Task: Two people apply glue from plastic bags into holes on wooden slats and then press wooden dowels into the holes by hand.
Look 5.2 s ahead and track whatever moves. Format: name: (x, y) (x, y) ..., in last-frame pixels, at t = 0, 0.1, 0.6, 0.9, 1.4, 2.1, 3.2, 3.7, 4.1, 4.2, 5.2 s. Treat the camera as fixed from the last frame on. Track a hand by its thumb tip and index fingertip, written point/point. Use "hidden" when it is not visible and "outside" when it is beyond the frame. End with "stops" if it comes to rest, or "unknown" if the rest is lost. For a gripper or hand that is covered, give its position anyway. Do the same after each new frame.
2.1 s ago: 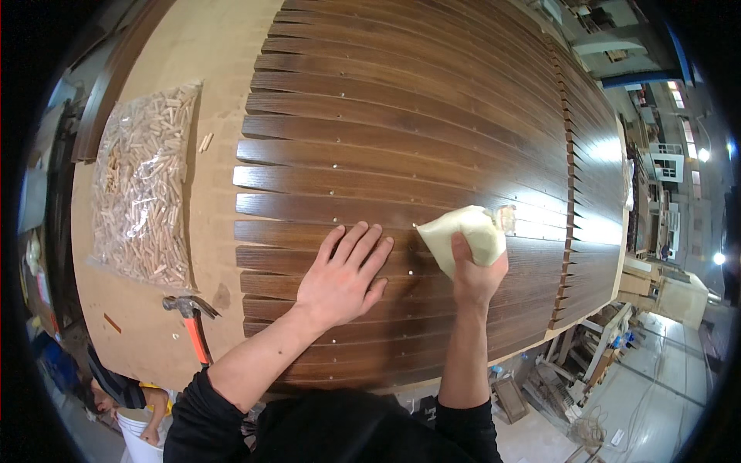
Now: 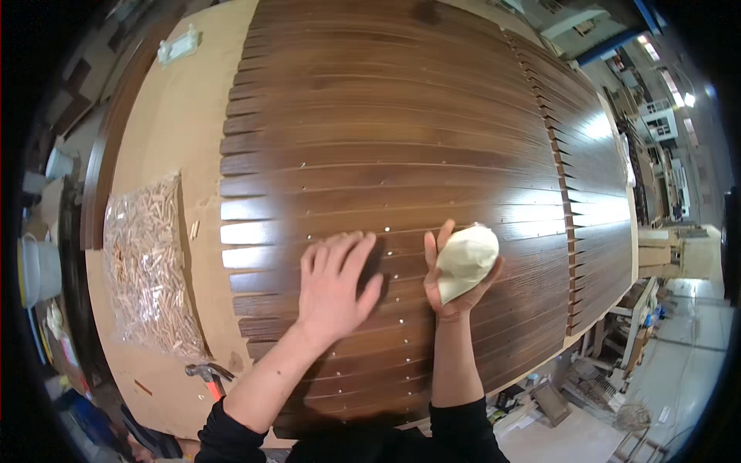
knotted plastic bag of cream-colored glue: (467, 260) (469, 259) (458, 255) (454, 254) (457, 255) (460, 258) (437, 197) (444, 180) (431, 175) (434, 175) (441, 139)
left hand: (380, 288)/(376, 247) (385, 252)/(387, 217) (461, 260)/(473, 248) (467, 262)/(473, 256) (466, 255)/(469, 251) (186, 189)/(193, 194) (264, 170)/(239, 148) stops
right hand: (512, 258)/(485, 223) (500, 253)/(476, 225) (485, 249)/(454, 227) (478, 249)/(449, 225) (481, 250)/(450, 227) (493, 253)/(457, 223) (423, 197)/(441, 180) (435, 174)/(451, 161) (419, 171)/(436, 157) (423, 169)/(441, 156) (429, 131)/(444, 123)

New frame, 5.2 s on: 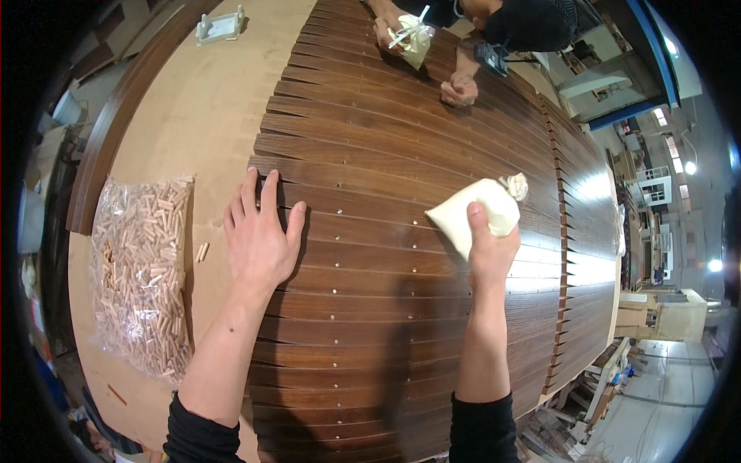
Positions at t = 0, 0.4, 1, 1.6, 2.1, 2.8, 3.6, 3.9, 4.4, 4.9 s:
knotted plastic bag of cream-colored glue: (476, 212) (468, 194) (471, 188) (460, 176) (469, 161) (474, 184) (475, 259) (480, 262) (491, 265) (508, 272)
right hand: (468, 203)/(481, 194) (459, 187)/(471, 176) (466, 178)/(478, 171) (454, 164)/(468, 158) (471, 145)/(481, 142) (487, 172)/(482, 171) (503, 257)/(486, 232) (504, 261)/(489, 235) (509, 268)/(502, 240) (526, 279)/(518, 241)

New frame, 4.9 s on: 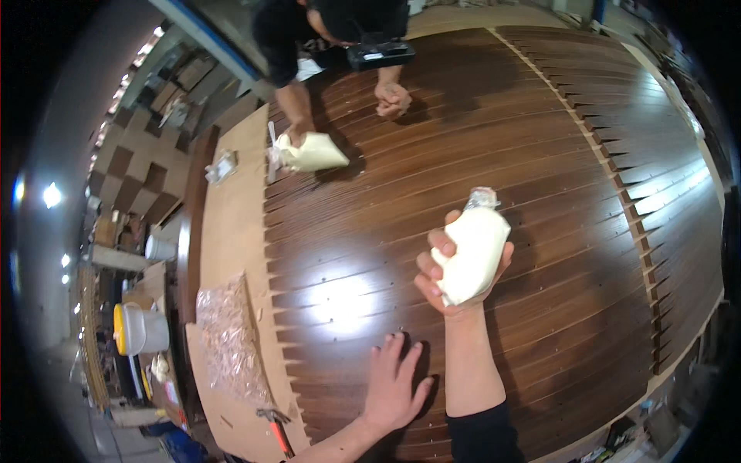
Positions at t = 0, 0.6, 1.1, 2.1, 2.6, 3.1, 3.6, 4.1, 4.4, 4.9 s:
knotted plastic bag of cream-colored glue: (471, 251) (598, 406) (559, 434) (536, 454) (552, 451) (538, 443) (547, 441) (540, 429) (544, 430) (540, 410)
left hand: (426, 379)/(415, 343) (431, 372)/(413, 339) (436, 403)/(417, 375) stops
right hand: (516, 247)/(455, 214) (624, 408)/(603, 370) (573, 444)/(566, 408) outside/(536, 444) (542, 460)/(556, 435) (526, 451)/(539, 430) (534, 448)/(550, 426) (528, 436)/(540, 417) (532, 436)/(545, 417) (529, 418)/(544, 392)

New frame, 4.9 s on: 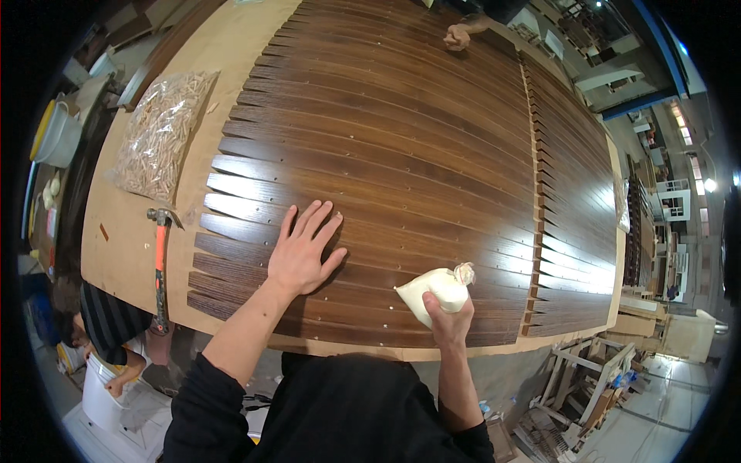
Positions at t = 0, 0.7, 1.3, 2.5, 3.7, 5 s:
knotted plastic bag of cream-colored glue: (434, 293) (442, 274) (451, 263) (446, 232) (452, 213) (452, 175)
right hand: (424, 294)/(439, 278) (432, 274)/(446, 259) (445, 262)/(458, 248) (437, 230)/(449, 217) (444, 208)/(457, 197) (448, 166)/(458, 160)

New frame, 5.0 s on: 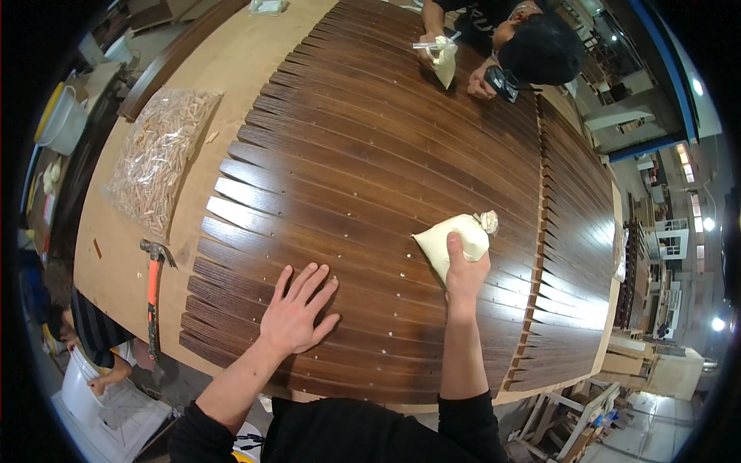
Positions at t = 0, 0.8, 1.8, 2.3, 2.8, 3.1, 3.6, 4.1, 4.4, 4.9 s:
knotted plastic bag of cream-colored glue: (454, 242) (458, 304) (452, 298) (454, 301) (458, 299) (464, 256) (456, 222) (451, 222) (468, 215) (459, 203)
left hand: (334, 316)/(332, 282) (333, 310)/(329, 269) (381, 257)/(374, 217) (408, 299)/(416, 258) (368, 218)/(361, 180) stops
right hand: (452, 234)/(462, 225) (489, 300)/(462, 272) (478, 295)/(455, 273) (482, 297)/(458, 276) (483, 298)/(463, 273) (481, 253)/(475, 239) (454, 215)/(462, 207) (441, 219)/(453, 209) (468, 207)/(476, 199) (453, 194)/(461, 190)

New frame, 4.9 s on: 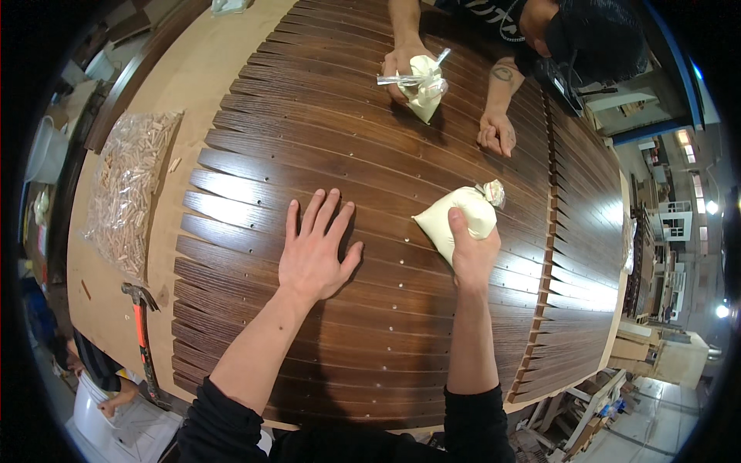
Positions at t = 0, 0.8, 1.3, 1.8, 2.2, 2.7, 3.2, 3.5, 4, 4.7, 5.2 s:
knotted plastic bag of cream-colored glue: (459, 219) (462, 199) (475, 196) (466, 182) (464, 185) (478, 248) (468, 243) (470, 241) (475, 242) (497, 426) outside
right hand: (451, 210)/(461, 201) (458, 188)/(467, 180) (475, 183)/(482, 177) (465, 168)/(474, 162) (465, 172)/(473, 167) (507, 242)/(487, 214) (497, 238)/(474, 211) (498, 236)/(473, 210) (501, 239)/(482, 213) (516, 430)/(522, 413) outside

